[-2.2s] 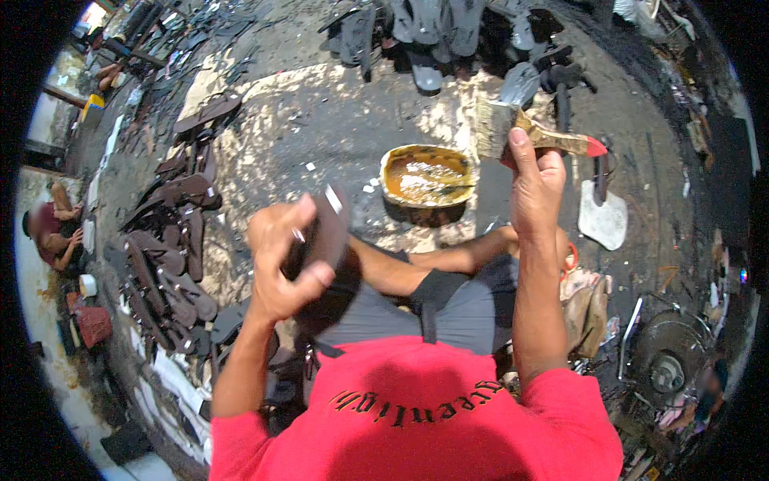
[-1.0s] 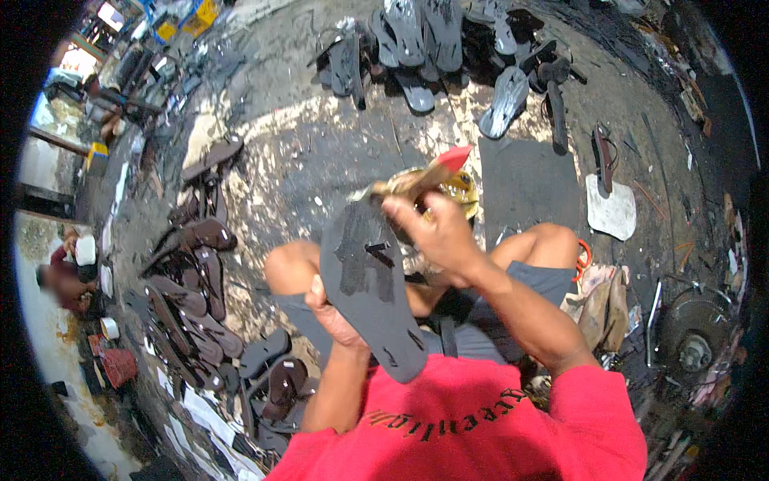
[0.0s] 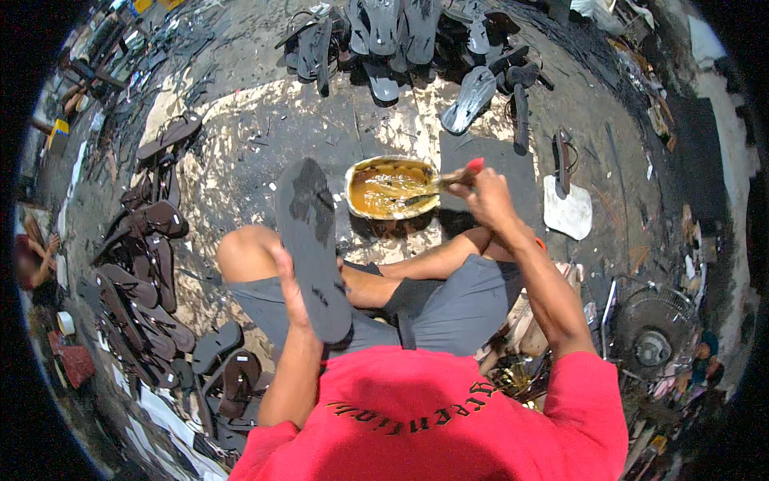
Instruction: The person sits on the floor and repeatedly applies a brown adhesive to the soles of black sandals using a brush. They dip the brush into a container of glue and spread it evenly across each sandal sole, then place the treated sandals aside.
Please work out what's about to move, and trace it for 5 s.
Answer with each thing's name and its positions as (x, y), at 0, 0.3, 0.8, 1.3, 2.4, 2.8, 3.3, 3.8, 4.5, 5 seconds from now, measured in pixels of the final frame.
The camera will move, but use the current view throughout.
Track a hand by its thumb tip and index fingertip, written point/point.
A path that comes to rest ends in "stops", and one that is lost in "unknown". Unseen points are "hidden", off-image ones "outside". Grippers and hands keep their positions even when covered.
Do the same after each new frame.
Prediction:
glue brush with red-tipped handle: (447, 180) (397, 181) (336, 190) (495, 174) (382, 179) (471, 162) (341, 210) (372, 176) (484, 159) (370, 229)
black-soled flip-flop: (312, 247) (325, 200) (329, 197) (341, 101) stops
black-soled flip-flop: hidden hidden hidden hidden (165, 254) (243, 263) (311, 280) (326, 274) (309, 210) (317, 195)
left hand: (274, 254)/(323, 246) (279, 193)/(325, 175) (294, 189)/(338, 169) (233, 114)/(238, 115) (143, 268)/(143, 261) (266, 281)/(223, 239) (252, 252)/(298, 219) (270, 258)/(324, 235) (275, 207)/(311, 198) (287, 182)/(335, 169)
right hand: (456, 180)/(463, 172) (368, 203)/(365, 188) (344, 225)/(336, 196) (468, 182)/(472, 161) (388, 193)/(399, 182) (464, 175)/(461, 166) (324, 234)/(317, 213) (346, 210)/(349, 195) (443, 183)/(445, 175) (341, 243)/(333, 216)

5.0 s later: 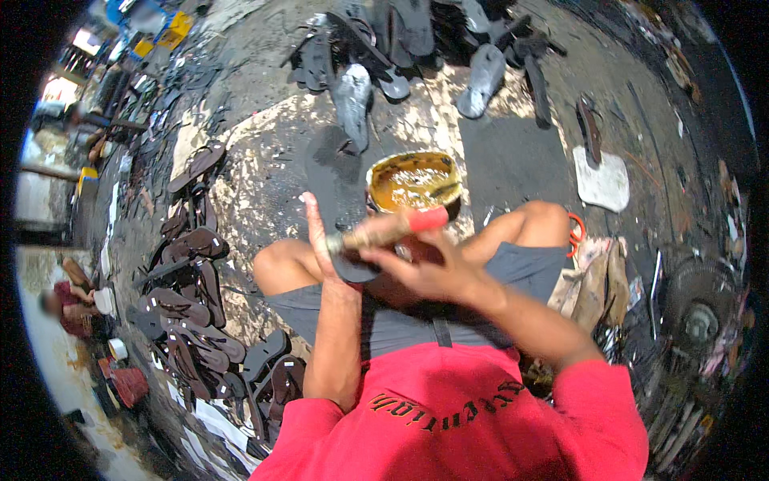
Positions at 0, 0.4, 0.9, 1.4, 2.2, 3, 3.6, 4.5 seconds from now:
glue brush with red-tipped handle: (384, 231) (483, 190) (526, 132) (432, 148) (356, 212) (387, 188) (384, 271) (419, 168)
black-soled flip-flop: (340, 202) (413, 115) (447, 96) (447, 96) (447, 96) (447, 96) (447, 96) hidden
black-soled flip-flop: hidden hidden (185, 373) (277, 291) (344, 280) (336, 227) (358, 187) (448, 82)
left hand: (305, 196)/(346, 176) (362, 112)/(399, 115) (182, 328)/(167, 340) (289, 313)/(267, 287) (287, 256)/(325, 220) (279, 225)/(320, 196) (319, 158)/(363, 146) (216, 284)/(204, 289)
right hand: (358, 248)/(347, 223) (458, 226)/(457, 200) (501, 145)/(502, 144) (422, 174)/(426, 162) (337, 237)/(329, 218) (361, 236)/(355, 217) (374, 299)/(368, 279) (420, 181)/(429, 172)

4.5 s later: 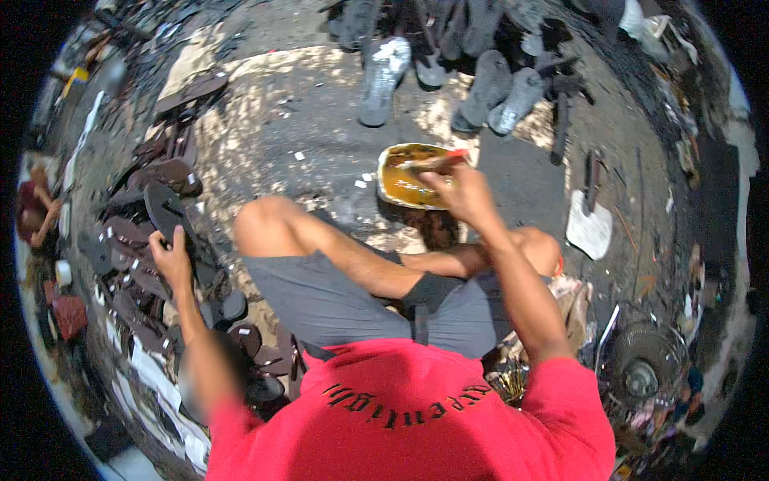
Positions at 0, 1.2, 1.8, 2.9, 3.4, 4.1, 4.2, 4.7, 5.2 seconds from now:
glue brush with red-tipped handle: (435, 164) (373, 196) (428, 149) (424, 243) (529, 211) (535, 143) (480, 148) (491, 167) (390, 181)
black-soled flip-flop: (178, 231) (329, 268) (358, 279) (342, 166) (452, 86) (467, 67) stops
black-soled flip-flop: hidden hidden hidden hidden hidden (145, 272) (145, 267) (263, 242) (348, 271)
left hand: (181, 227)/(166, 230) (277, 225)/(322, 199) (307, 260)/(354, 234) (312, 156)/(362, 143) (426, 60)/(438, 89) (170, 268)/(152, 272) (159, 268)/(147, 266) (269, 259)/(225, 228) (275, 241)/(324, 211)
right hand: (433, 177)/(442, 170) (352, 219)/(351, 193) (410, 166)/(422, 157) (394, 251)/(387, 227) (485, 237)/(491, 214) (511, 148)/(509, 147) (463, 165)/(470, 163) (488, 178)/(489, 168) (362, 204)/(361, 183)

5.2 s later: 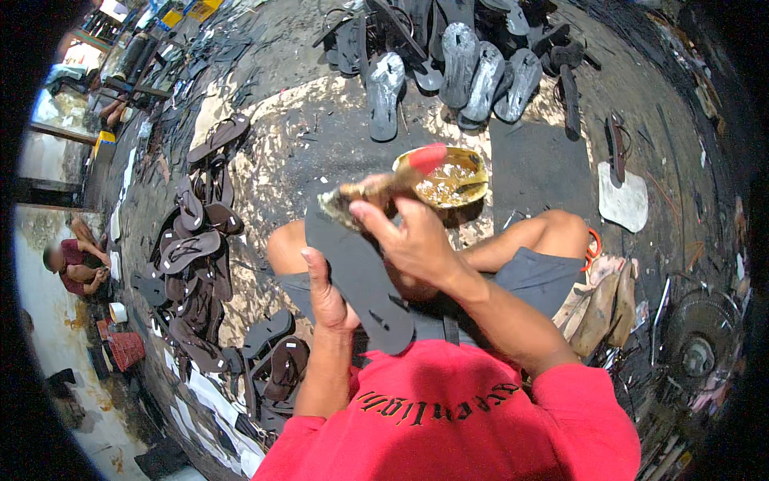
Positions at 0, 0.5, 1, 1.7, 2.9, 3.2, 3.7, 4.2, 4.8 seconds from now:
glue brush with red-tipped handle: (384, 186) (382, 180) (458, 142) (429, 211) (588, 138) (516, 114) (435, 162) (550, 133) (373, 195)
black-soled flip-flop: (358, 272) (363, 265) (383, 313) (357, 184) (551, 87) stops
black-soled flip-flop: (268, 333) (268, 333) (268, 333) (268, 333) (268, 333) (268, 333) (246, 300) (290, 297) (345, 274)
left hand: (294, 254)/(338, 224) (293, 247)/(340, 210) (336, 308)/(375, 288) (326, 176)/(360, 161) (205, 281)/(227, 293) (255, 350)/(250, 333) (223, 303)/(221, 299) (272, 288)/(254, 258) (294, 254)/(319, 221)
right hand: (362, 211)/(359, 193) (366, 214)/(361, 195) (455, 166)/(458, 155) (408, 237)/(400, 218) (576, 138)/(573, 143) (498, 120)/(498, 116) (432, 171)/(444, 164) (531, 145)/(530, 134) (345, 220)/(343, 200)

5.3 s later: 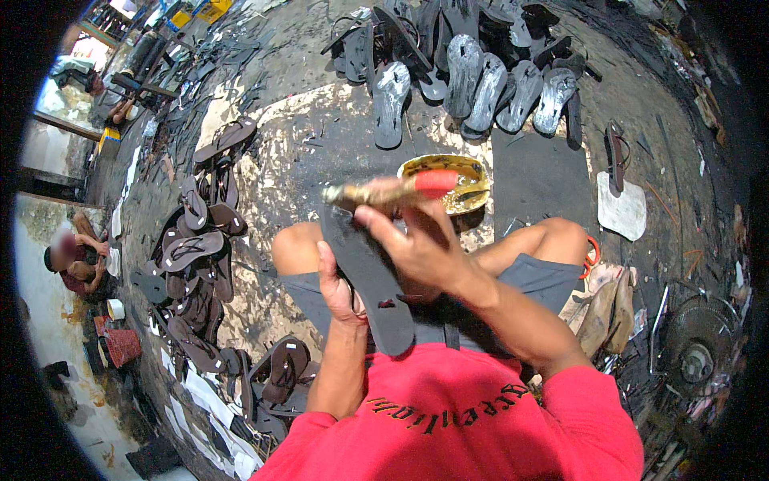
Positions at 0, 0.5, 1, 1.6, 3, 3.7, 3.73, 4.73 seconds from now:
glue brush with red-tipped handle: (390, 191) (440, 173) (516, 162) (408, 149) (517, 123) (537, 158) (548, 146) (408, 182)
black-soled flip-flop: (367, 274) (378, 316) (354, 208) (396, 214) hidden (599, 132) stops
black-soled flip-flop: hidden hidden hidden hidden (194, 325) (306, 273) (306, 271) (371, 263)
left hand: (310, 244)/(347, 213) (324, 307)/(382, 271) (317, 210)/(365, 192) (348, 188)/(380, 167) (208, 330)/(212, 329) (334, 290)/(292, 242) (332, 285)/(286, 237) (309, 249)/(353, 212)
right hand: (368, 228)/(360, 206) (440, 186)/(447, 173) (482, 180)/(485, 175) (388, 205)/(387, 179) (496, 136)/(497, 137) (528, 173)/(530, 160) (534, 160)/(536, 149) (385, 221)/(381, 199)

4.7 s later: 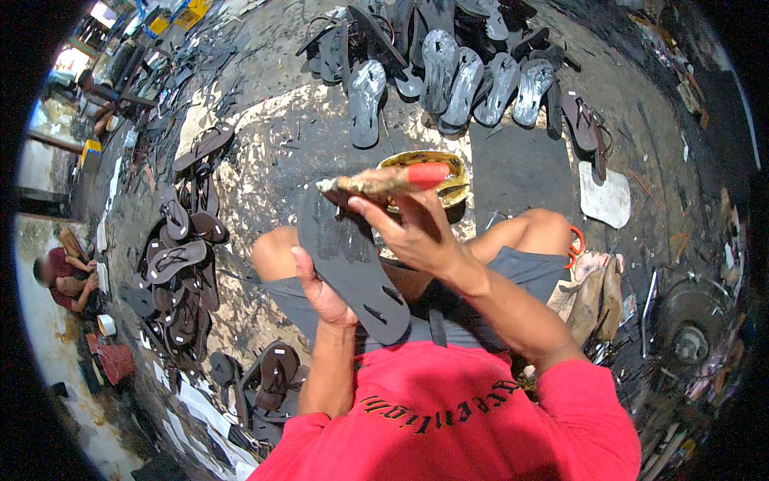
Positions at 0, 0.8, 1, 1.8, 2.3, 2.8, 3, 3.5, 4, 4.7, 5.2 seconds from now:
glue brush with red-tipped handle: (384, 182) (494, 162) (432, 209) (432, 242) (603, 190) (518, 124) (498, 134) (453, 147) (513, 128) (503, 129) (372, 207)
black-soled flip-flop: (351, 265) (352, 232) (363, 189) (408, 183) (527, 93) stops
black-soled flip-flop: hidden hidden hidden hidden hidden (229, 374) (223, 361) (250, 251) (245, 256) stops
black-soled flip-flop: hidden hidden hidden hidden hidden (266, 367) (266, 367) (261, 302) (230, 287) (276, 233) (333, 269)
left hand: (289, 254)/(330, 214) (320, 231)/(358, 227) (329, 190)/(369, 182) (381, 160)/(431, 161) (477, 117)/(484, 114) (229, 385)/(216, 372) (220, 369)/(214, 356) (253, 317)/(246, 307) (235, 331)/(223, 305) (300, 269)/(276, 229) (280, 269)/(319, 224)
right hand: (363, 222)/(357, 200) (482, 161)/(484, 153) (416, 207)/(417, 195) (420, 263)/(415, 245) (582, 193)/(582, 188) (504, 131)/(506, 134) (474, 146)/(478, 145) (441, 170)/(438, 159) (497, 139)/(499, 129) (473, 133)/(469, 136) (348, 229)/(341, 204)

